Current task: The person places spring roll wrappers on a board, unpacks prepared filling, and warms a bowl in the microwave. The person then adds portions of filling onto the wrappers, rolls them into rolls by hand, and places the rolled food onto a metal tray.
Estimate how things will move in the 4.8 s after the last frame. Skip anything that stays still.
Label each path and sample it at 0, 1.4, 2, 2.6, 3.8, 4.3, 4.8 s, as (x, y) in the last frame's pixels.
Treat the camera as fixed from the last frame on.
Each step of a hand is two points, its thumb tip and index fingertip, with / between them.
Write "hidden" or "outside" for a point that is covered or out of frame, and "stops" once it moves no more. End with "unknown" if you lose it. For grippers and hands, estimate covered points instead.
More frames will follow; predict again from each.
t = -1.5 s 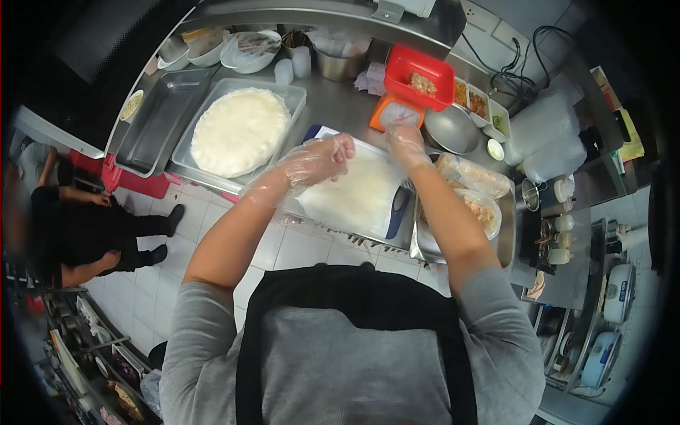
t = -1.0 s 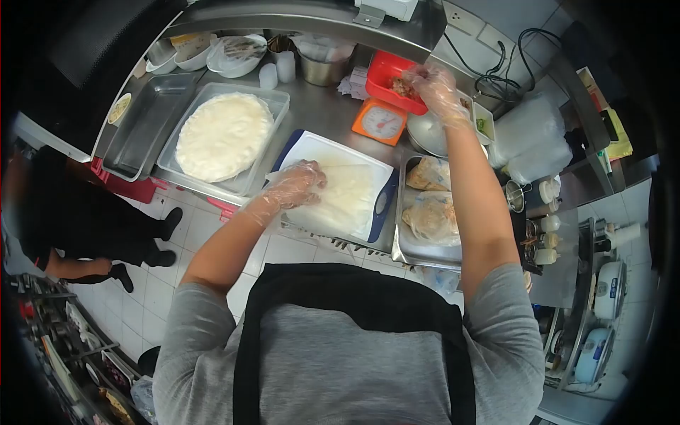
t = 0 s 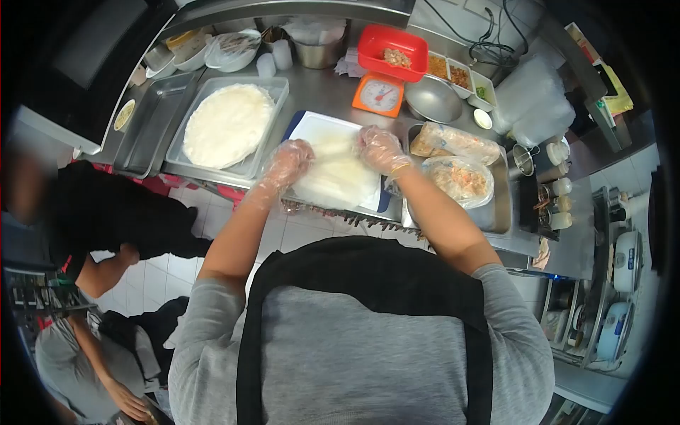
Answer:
portion of minced filling: (396, 58) (396, 58) (396, 58) (396, 58) (394, 58) (409, 45) (343, 164)
left hand: (308, 163)/(312, 156) (318, 126)/(308, 105) (307, 126)/(304, 104) (297, 189)/(304, 162) (321, 190)/(329, 170) (263, 168)/(260, 150) (300, 134)/(296, 121)
right hand: (358, 156)/(359, 140) (407, 245)/(422, 229) (412, 210)/(426, 195) (382, 167)/(378, 156) (394, 55)/(392, 38) (382, 49)/(390, 42) (363, 168)/(371, 146)

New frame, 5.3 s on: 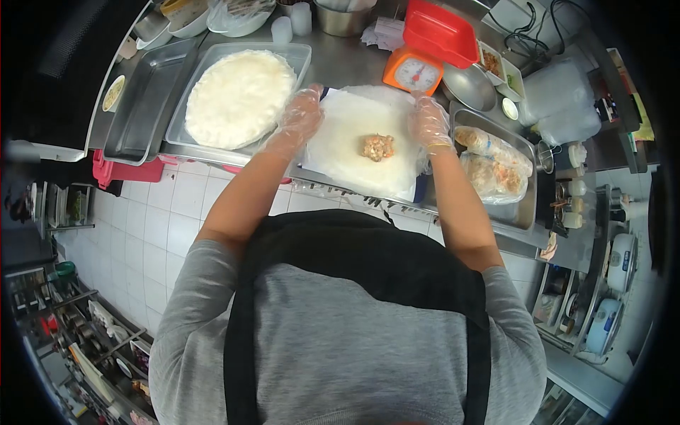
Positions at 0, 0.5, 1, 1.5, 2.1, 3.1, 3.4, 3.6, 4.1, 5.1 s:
portion of minced filling: (377, 147) (379, 151) (377, 146) (377, 146) (374, 146) (373, 152) (380, 155) (377, 152) (358, 145) (375, 152)
microwave door: (69, 74) (69, 74) hidden hidden outside stops
left hand: (321, 109)/(318, 101) (372, 153)/(376, 145) (84, 159)/(94, 147) outside (376, 130)/(381, 116) (370, 159)/(375, 139) (374, 158)/(382, 150) (362, 155)/(370, 146) (356, 153)/(366, 127) (358, 161)/(366, 126)
right hand: (414, 115)/(414, 94) (375, 157)/(379, 135) (415, 148)/(418, 135) (422, 159)/(421, 155) (402, 156)/(400, 146) (380, 164)/(380, 145) (385, 165)/(384, 153) (387, 165)/(385, 157) (359, 150)/(359, 136) (518, 169)/(520, 166)

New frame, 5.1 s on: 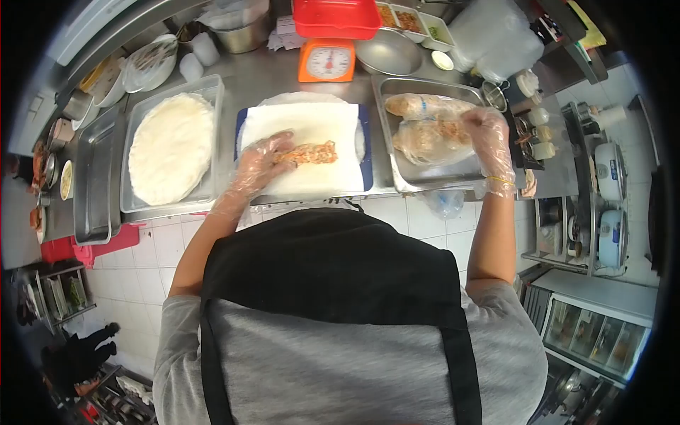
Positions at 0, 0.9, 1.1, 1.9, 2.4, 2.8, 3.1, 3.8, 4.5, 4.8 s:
portion of minced filling: hidden hidden hidden hidden hidden hidden (448, 139) (494, 77) (333, 14) (333, 14)
left hand: (293, 171)/(289, 134) (291, 168)/(278, 129) (291, 167)/(278, 129) (288, 166)/(276, 129) stops
right hand: (462, 120)/(464, 117) (466, 150)/(465, 124) (461, 148)/(450, 133) (465, 151)/(466, 138) (452, 141)/(461, 120) (450, 144)/(455, 125) (448, 149)/(445, 133) (498, 84)/(492, 57) outside outside

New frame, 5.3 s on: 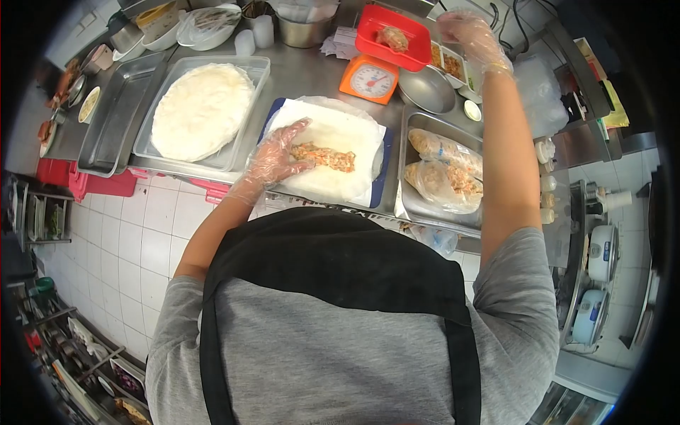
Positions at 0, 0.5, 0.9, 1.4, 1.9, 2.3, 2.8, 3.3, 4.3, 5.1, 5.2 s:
portion of minced filling: (323, 157) (325, 158) (317, 156) (305, 151) (293, 146) (291, 145) (295, 147) (305, 153) (319, 156) stops
left hand: (310, 167)/(307, 121) (322, 167)/(333, 144) (299, 162)/(310, 135) (303, 159)/(311, 136) (281, 146)/(289, 138) (277, 141)/(280, 137) (279, 146)/(284, 134) (301, 156)/(309, 139) (343, 168)/(347, 162) (347, 169)/(348, 163) (348, 171)/(350, 164)
right hand: (443, 21)/(439, 20) (337, 169)/(334, 153) (340, 172)/(340, 156) (308, 159)/(307, 144) (300, 154)/(298, 147) (289, 143)/(297, 143) (301, 146)/(307, 138) (309, 157)/(311, 151) (344, 169)/(349, 163) (354, 172)/(355, 164) (358, 172)/(358, 164)

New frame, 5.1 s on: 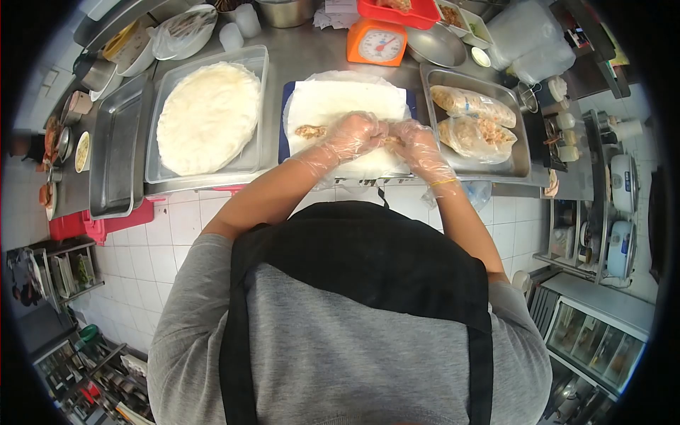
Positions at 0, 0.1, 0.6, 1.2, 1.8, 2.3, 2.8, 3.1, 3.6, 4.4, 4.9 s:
portion of minced filling: (351, 135) (352, 135) (364, 136) (345, 134) (342, 135) (335, 133) (325, 134) (334, 135) (339, 134) (351, 136) (360, 139)
left hand: (382, 141)/(381, 134) (383, 142)/(383, 134) (354, 137)/(355, 134) (339, 143)/(345, 126) (333, 137)/(334, 132) (318, 134)/(316, 126) (316, 136)/(320, 125) (308, 134)/(309, 121) (307, 135)/(307, 126) (344, 139)/(343, 135) (365, 144)/(374, 130)
right hand: (390, 142)/(389, 134) (394, 142)/(392, 133) (377, 140)/(375, 132) (351, 138)/(356, 132) (353, 135)/(351, 134) (338, 136)/(339, 126) (325, 140)/(325, 128) (309, 137)/(311, 127) (360, 143)/(365, 132) (365, 142)/(363, 135) (377, 146)/(378, 133)

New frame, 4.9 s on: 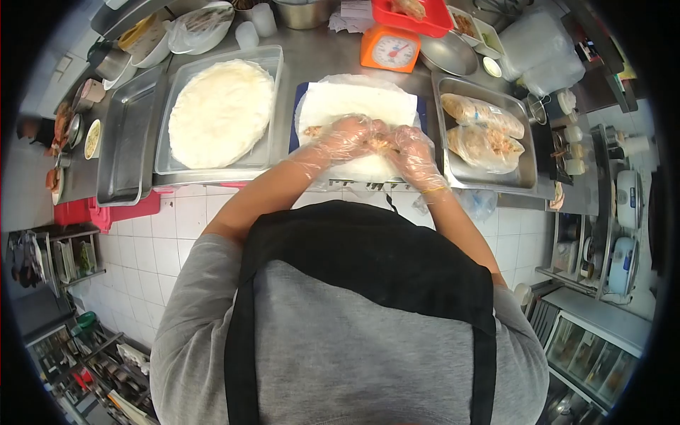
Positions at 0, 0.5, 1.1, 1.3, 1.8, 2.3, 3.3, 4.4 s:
left hand: (375, 148)/(384, 135) (386, 154)/(406, 129) (359, 144)/(369, 124) (356, 137)/(360, 125) (327, 138)/(328, 132) (331, 156)/(338, 131) (340, 105)/(356, 101) (339, 107)/(357, 99)
right hand: (386, 150)/(388, 137) (400, 159)/(402, 139) (362, 140)/(364, 133) (369, 147)/(368, 135) (392, 152)/(390, 142) (385, 151)/(388, 140) (350, 152)/(351, 134) (313, 150)/(314, 136)

